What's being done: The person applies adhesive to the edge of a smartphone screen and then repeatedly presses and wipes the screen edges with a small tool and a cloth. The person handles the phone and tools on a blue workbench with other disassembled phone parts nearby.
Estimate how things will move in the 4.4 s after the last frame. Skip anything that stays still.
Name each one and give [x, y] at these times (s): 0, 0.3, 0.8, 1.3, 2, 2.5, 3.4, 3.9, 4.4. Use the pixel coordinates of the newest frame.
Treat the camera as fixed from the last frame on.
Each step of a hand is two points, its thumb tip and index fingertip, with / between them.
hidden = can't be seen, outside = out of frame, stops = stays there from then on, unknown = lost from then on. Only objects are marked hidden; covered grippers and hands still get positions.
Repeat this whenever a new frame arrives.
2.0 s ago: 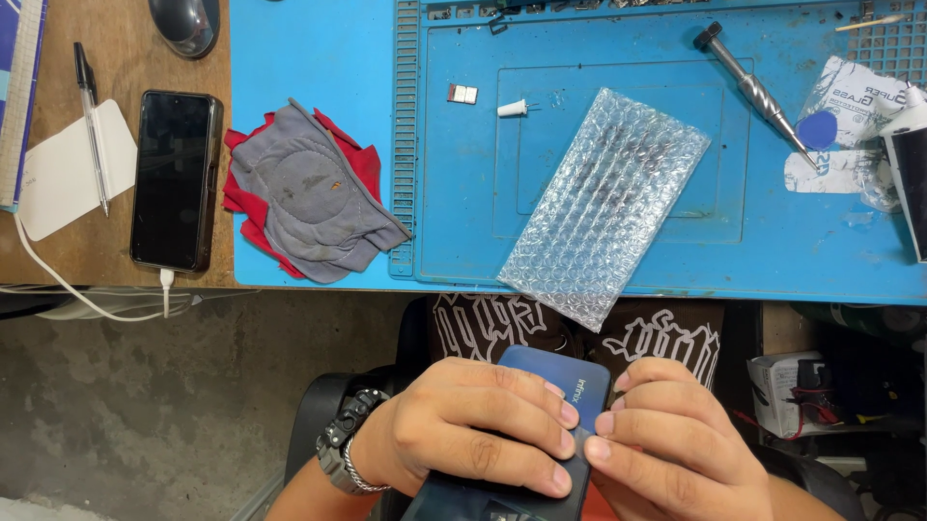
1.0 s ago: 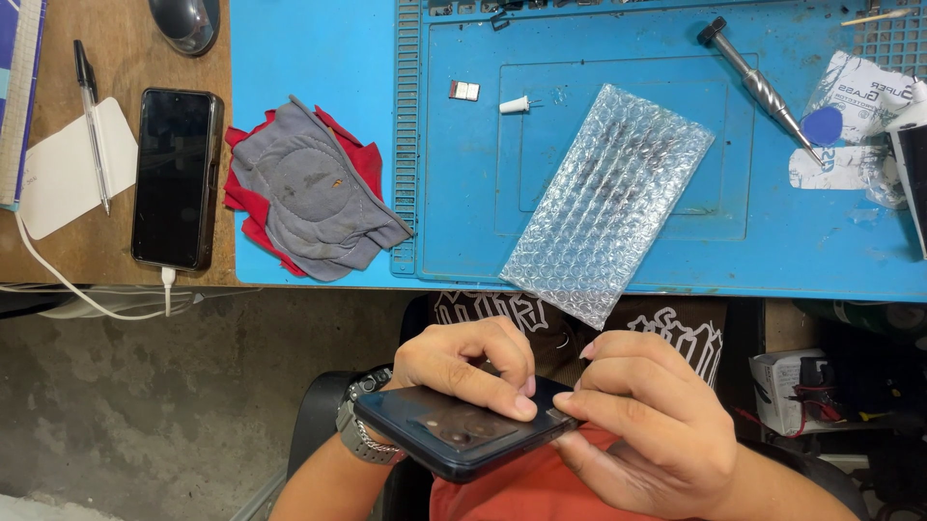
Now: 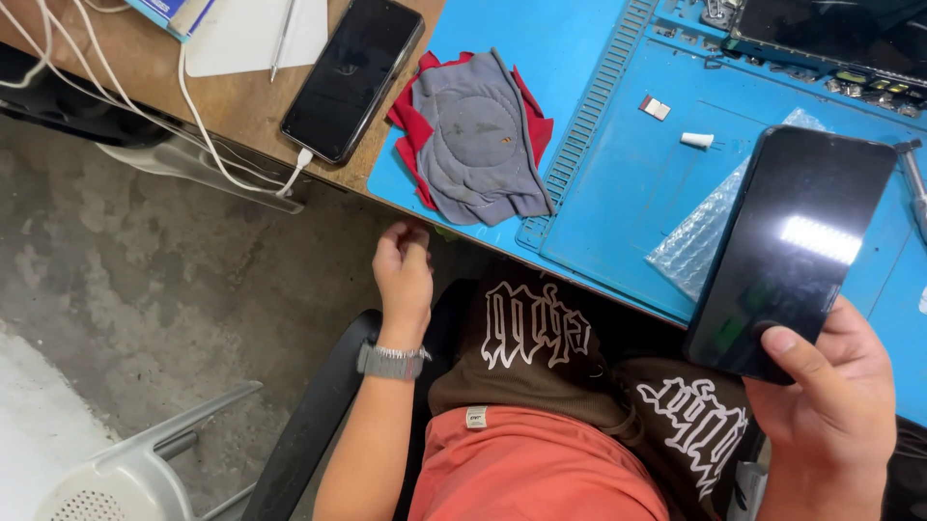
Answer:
dark blue smartphone: [789, 253] [796, 264] [830, 259] [829, 266] [818, 275] [809, 279] [625, 400] [649, 390] [682, 335]
left hand: [419, 233]/[417, 226] [425, 216]/[434, 218] [431, 233]/[433, 223] [437, 234]/[437, 231] [440, 236]/[426, 236] [438, 251]/[441, 241] [625, 443]/[679, 363] [662, 447]/[670, 419] [700, 372]/[693, 344]
right hand: [770, 334]/[779, 282] [780, 347]/[789, 295] [807, 345]/[813, 291] [812, 354]/[815, 289] [806, 360]/[811, 308] [800, 359]/[804, 309] [699, 397]/[705, 354] [702, 377]/[704, 385] [770, 434]/[752, 440]

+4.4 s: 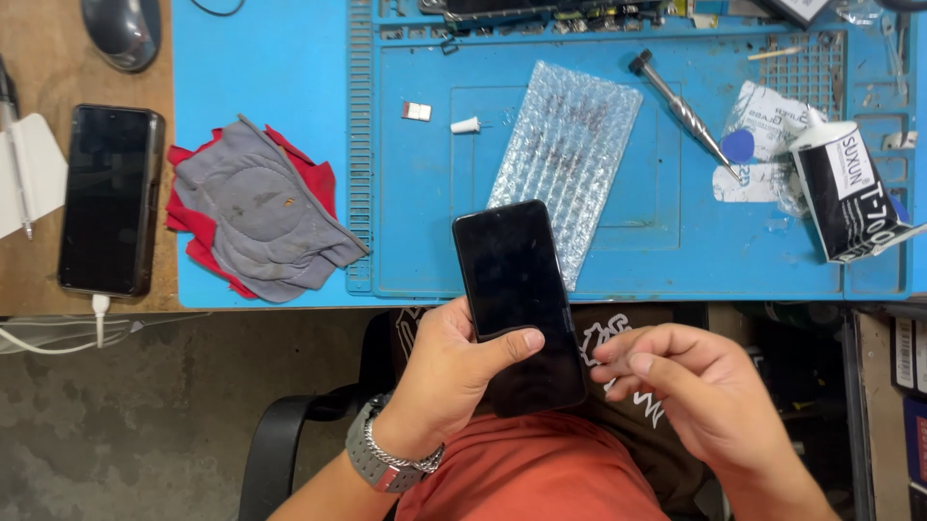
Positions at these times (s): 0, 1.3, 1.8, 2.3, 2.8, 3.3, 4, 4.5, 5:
dark blue smartphone: [519, 307] [497, 294] [497, 294] [499, 299] [497, 300] [491, 302] [496, 311] [496, 319] [466, 326]
small clear tape strip: [598, 363] [548, 381] [548, 384] [548, 381] [553, 379] [553, 383] [566, 399] [560, 413] [557, 415]
left hand: [542, 336]/[535, 309] [540, 372]/[517, 336] [543, 377]/[516, 347] [523, 357]/[514, 336] [523, 357]/[510, 325] [524, 361]/[509, 325] [518, 379]/[510, 321] [513, 385]/[515, 331] [507, 391]/[498, 400]
right hand: [635, 357]/[625, 369] [562, 378]/[563, 389] [559, 382]/[563, 391] [562, 381]/[568, 391] [557, 375]/[576, 384] [559, 387]/[579, 383] [580, 388]/[587, 407] [568, 396]/[576, 416] [610, 358]/[603, 353]

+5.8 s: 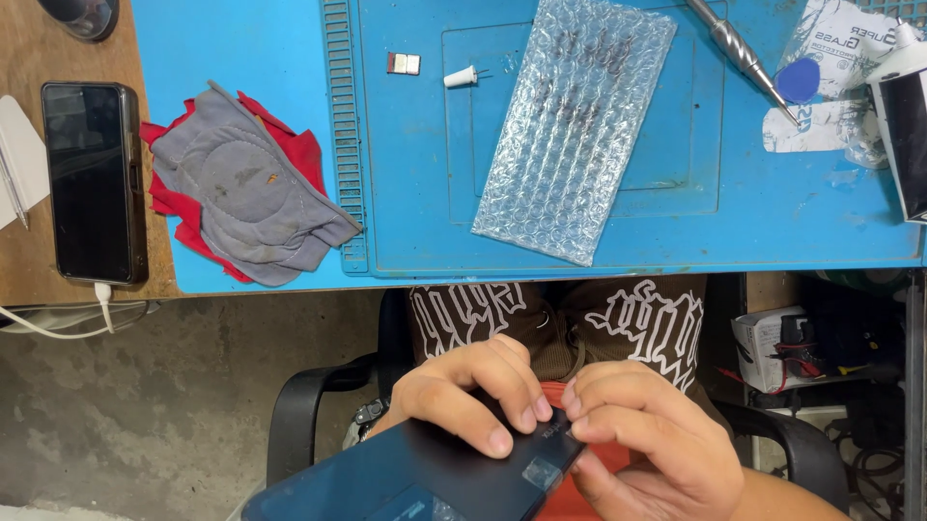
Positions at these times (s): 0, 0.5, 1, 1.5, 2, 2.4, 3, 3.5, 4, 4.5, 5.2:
dark blue smartphone: [427, 478] [489, 315] [575, 363] [529, 405] [516, 410] [510, 413] [549, 398] [584, 341] [582, 337] stops
left hand: [452, 445]/[498, 451] [475, 407]/[477, 294] [538, 396]/[531, 350] [521, 413]/[524, 361] [527, 421]/[537, 392] [521, 418]/[528, 395] [411, 324]/[416, 313] [286, 247]/[285, 230] [296, 258]/[298, 267] [314, 256]/[316, 253] [313, 249]/[320, 260]
right hand: [571, 452]/[576, 427] [577, 370]/[587, 372] [569, 367]/[582, 316] [539, 429]/[534, 413] [518, 438]/[534, 444] [515, 440]/[515, 435] [545, 365]/[529, 355] [581, 294]/[573, 260] stops

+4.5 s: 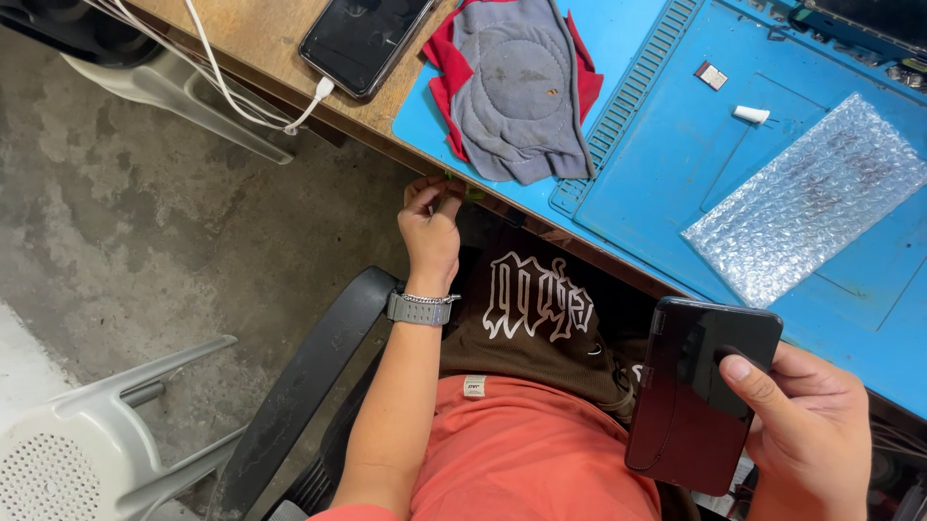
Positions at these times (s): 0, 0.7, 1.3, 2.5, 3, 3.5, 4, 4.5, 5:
dark blue smartphone: [701, 397] [700, 391] [696, 392] [656, 384] [674, 398] [704, 394] [670, 388] [664, 386] [670, 396]
small clear tape strip: hidden hidden hidden hidden [721, 360] [735, 352] [735, 397] [738, 391] [745, 397]
left hand: [458, 190]/[462, 188] [464, 184]/[463, 196] [463, 184]/[458, 198] [653, 381]/[657, 321] [686, 440]/[725, 364] [715, 424]/[754, 345] [713, 372]/[690, 351] [716, 377]/[684, 365] [726, 388]/[672, 360]
right hand: [732, 358]/[726, 330] [729, 354]/[723, 327] [728, 358]/[720, 331] [661, 378]/[696, 326] [815, 441]/[793, 368] [737, 355]/[731, 361] [752, 409]/[746, 416] [757, 399]/[754, 414] [763, 406]/[759, 417]

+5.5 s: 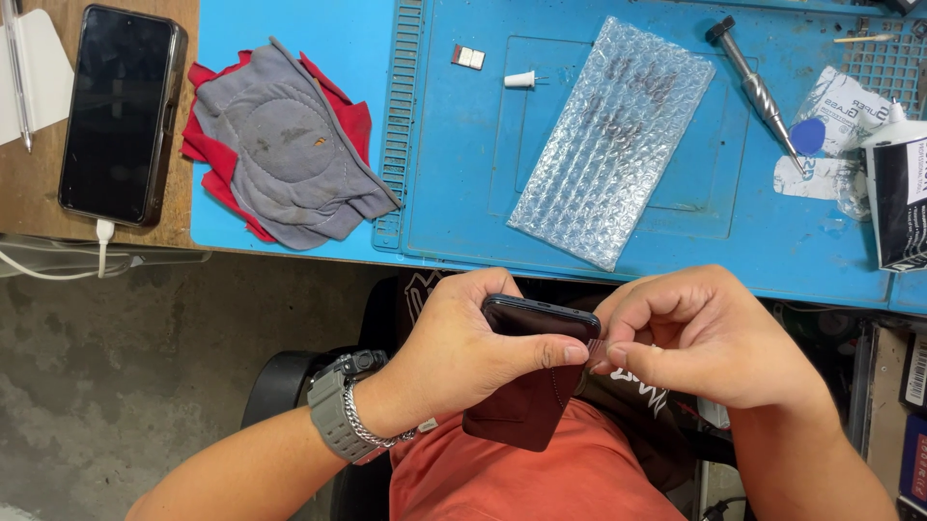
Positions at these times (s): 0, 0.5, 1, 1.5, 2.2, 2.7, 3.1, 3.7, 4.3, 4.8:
dark blue smartphone: [530, 372] [535, 370] [533, 372] [539, 379] [543, 375] [547, 380] [549, 400] [555, 408] [592, 428] [579, 425]
small clear tape strip: [595, 352] [600, 350] [598, 347] [613, 335] [608, 301] [617, 318] [624, 362] [609, 370] [643, 443] [637, 477]
left hand: [582, 350]/[510, 334] [585, 347]/[508, 328] [584, 342]/[509, 324] [596, 329]/[559, 309] [576, 307]/[566, 288] [573, 328]/[567, 298] [567, 355]/[567, 322] [563, 378]/[566, 345] outside/[625, 501] outside
right hand: [613, 354]/[616, 361] [613, 351]/[619, 361] [610, 349]/[615, 362] [625, 339]/[631, 348] [607, 306]/[635, 301] [635, 322]/[641, 320] [648, 357]/[649, 368] [621, 299]/[614, 317] [637, 459]/[666, 458] [629, 482]/[644, 485]

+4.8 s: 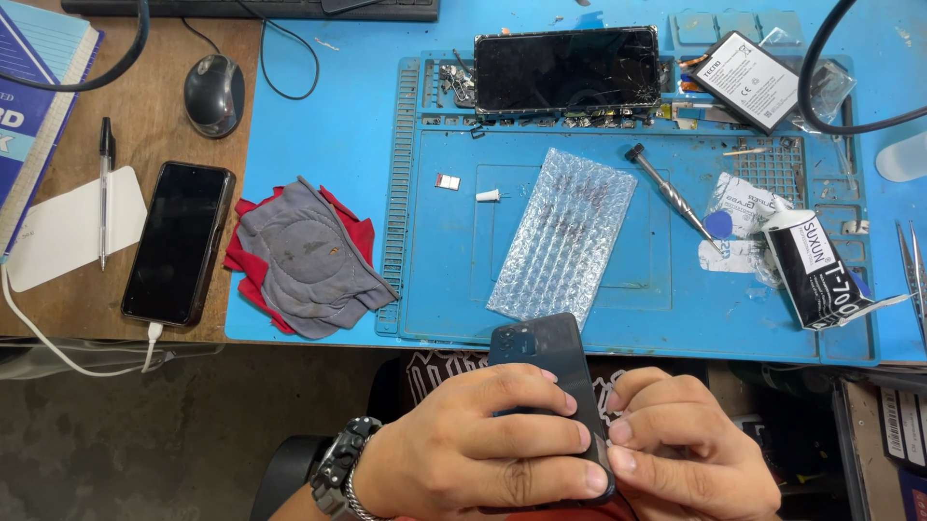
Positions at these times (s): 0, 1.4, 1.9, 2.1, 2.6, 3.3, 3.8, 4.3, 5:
dark blue smartphone: [547, 405] [532, 391] [576, 280] [575, 244] [563, 242] stops
small clear tape strip: [601, 452] hidden [515, 214] [532, 169] [516, 174] [507, 173] stops
left hand: [540, 505]/[598, 476] [520, 356]/[535, 311] [327, 356]/[340, 351] [312, 336]/[296, 354] [322, 330]/[327, 324] [332, 323]/[331, 315] [332, 325]/[333, 317] [324, 323]/[326, 318] [335, 326]/[334, 319]
right hand: [597, 459]/[606, 455] [548, 435]/[534, 410] [591, 329]/[579, 303] [583, 297]/[570, 268] [570, 293]/[565, 258] [564, 290]/[557, 252] stops

